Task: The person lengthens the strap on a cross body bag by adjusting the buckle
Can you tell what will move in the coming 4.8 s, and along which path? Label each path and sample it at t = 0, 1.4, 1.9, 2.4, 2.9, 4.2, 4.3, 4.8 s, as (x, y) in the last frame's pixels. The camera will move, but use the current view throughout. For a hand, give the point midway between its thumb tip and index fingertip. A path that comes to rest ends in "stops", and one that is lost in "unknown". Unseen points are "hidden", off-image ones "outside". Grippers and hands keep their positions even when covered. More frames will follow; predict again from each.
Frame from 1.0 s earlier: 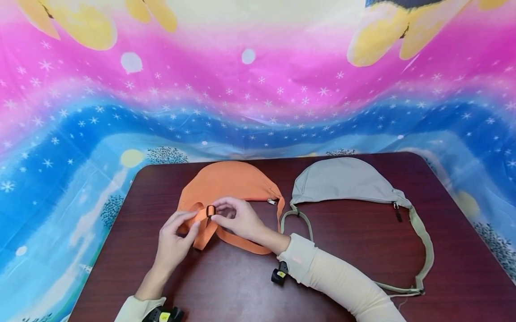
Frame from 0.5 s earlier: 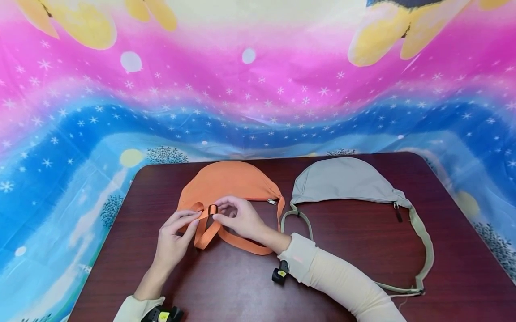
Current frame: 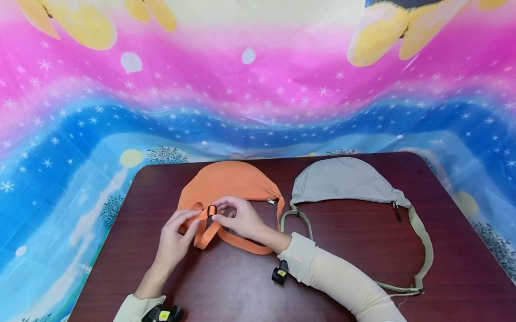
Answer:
right hand: (214, 213) (209, 215) (208, 215) (208, 219) (208, 218) (206, 218) stops

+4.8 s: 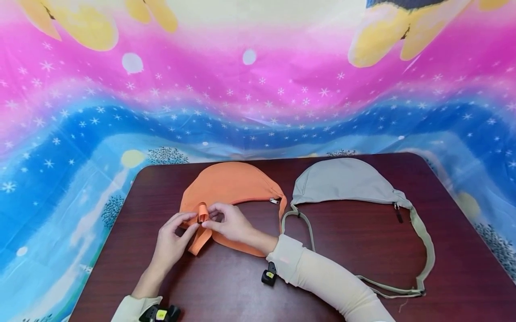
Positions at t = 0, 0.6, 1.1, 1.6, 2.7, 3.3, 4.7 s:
left hand: (200, 221) (200, 222) (199, 222) (198, 221) (194, 223) (190, 225) (178, 217)
right hand: (204, 220) (204, 221) (208, 223) (215, 238) (231, 238) (250, 242) (253, 270)

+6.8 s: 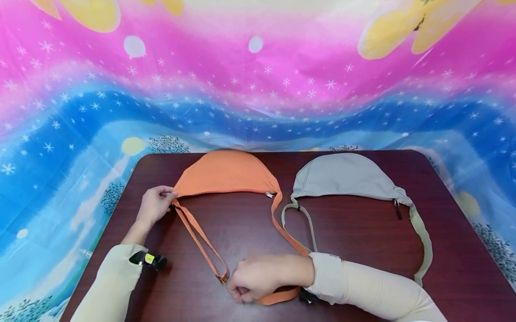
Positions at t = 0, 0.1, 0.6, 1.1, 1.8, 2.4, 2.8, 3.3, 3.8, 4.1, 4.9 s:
left hand: (177, 192) (177, 191) (176, 189) (177, 188) (177, 189) (196, 184) (236, 191) (295, 212) (343, 239) (362, 260) (354, 277)
right hand: (242, 300) (244, 302) (218, 268) (196, 286) (197, 281) (238, 256) (291, 248) (339, 248) (377, 259) (398, 267) (415, 284)

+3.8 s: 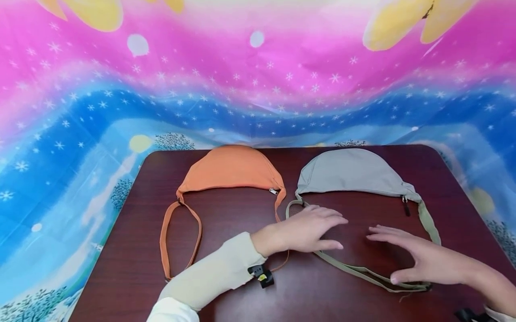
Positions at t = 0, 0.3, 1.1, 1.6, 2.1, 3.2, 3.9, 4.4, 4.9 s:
left hand: (348, 236) (367, 257) (359, 274) (367, 267) (369, 244) (394, 223) (393, 219) (393, 210) (397, 216)
right hand: (382, 256) (405, 265) (422, 282) (425, 270) (413, 230) (403, 212) (400, 214) (404, 210) (403, 211)

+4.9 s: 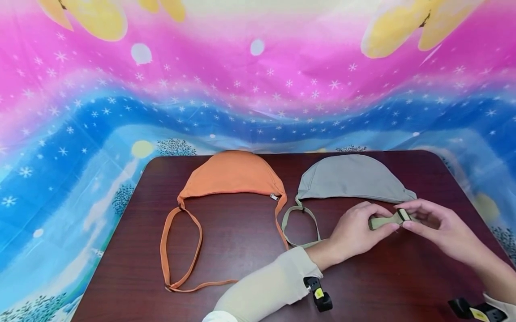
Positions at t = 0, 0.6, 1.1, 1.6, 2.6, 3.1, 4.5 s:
left hand: (398, 221) (398, 217) (396, 216) (399, 217) (400, 215) (397, 217) (391, 210)

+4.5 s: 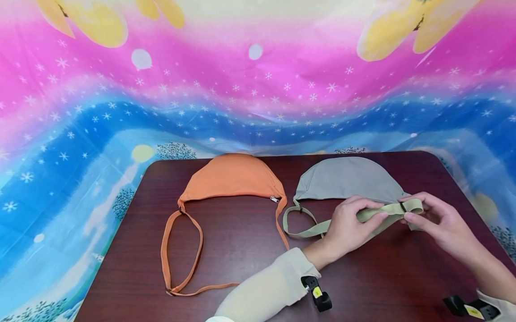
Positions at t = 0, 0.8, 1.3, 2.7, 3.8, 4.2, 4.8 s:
right hand: (408, 209) (398, 213) (399, 213) (402, 210) (397, 210) (400, 212) (395, 217)

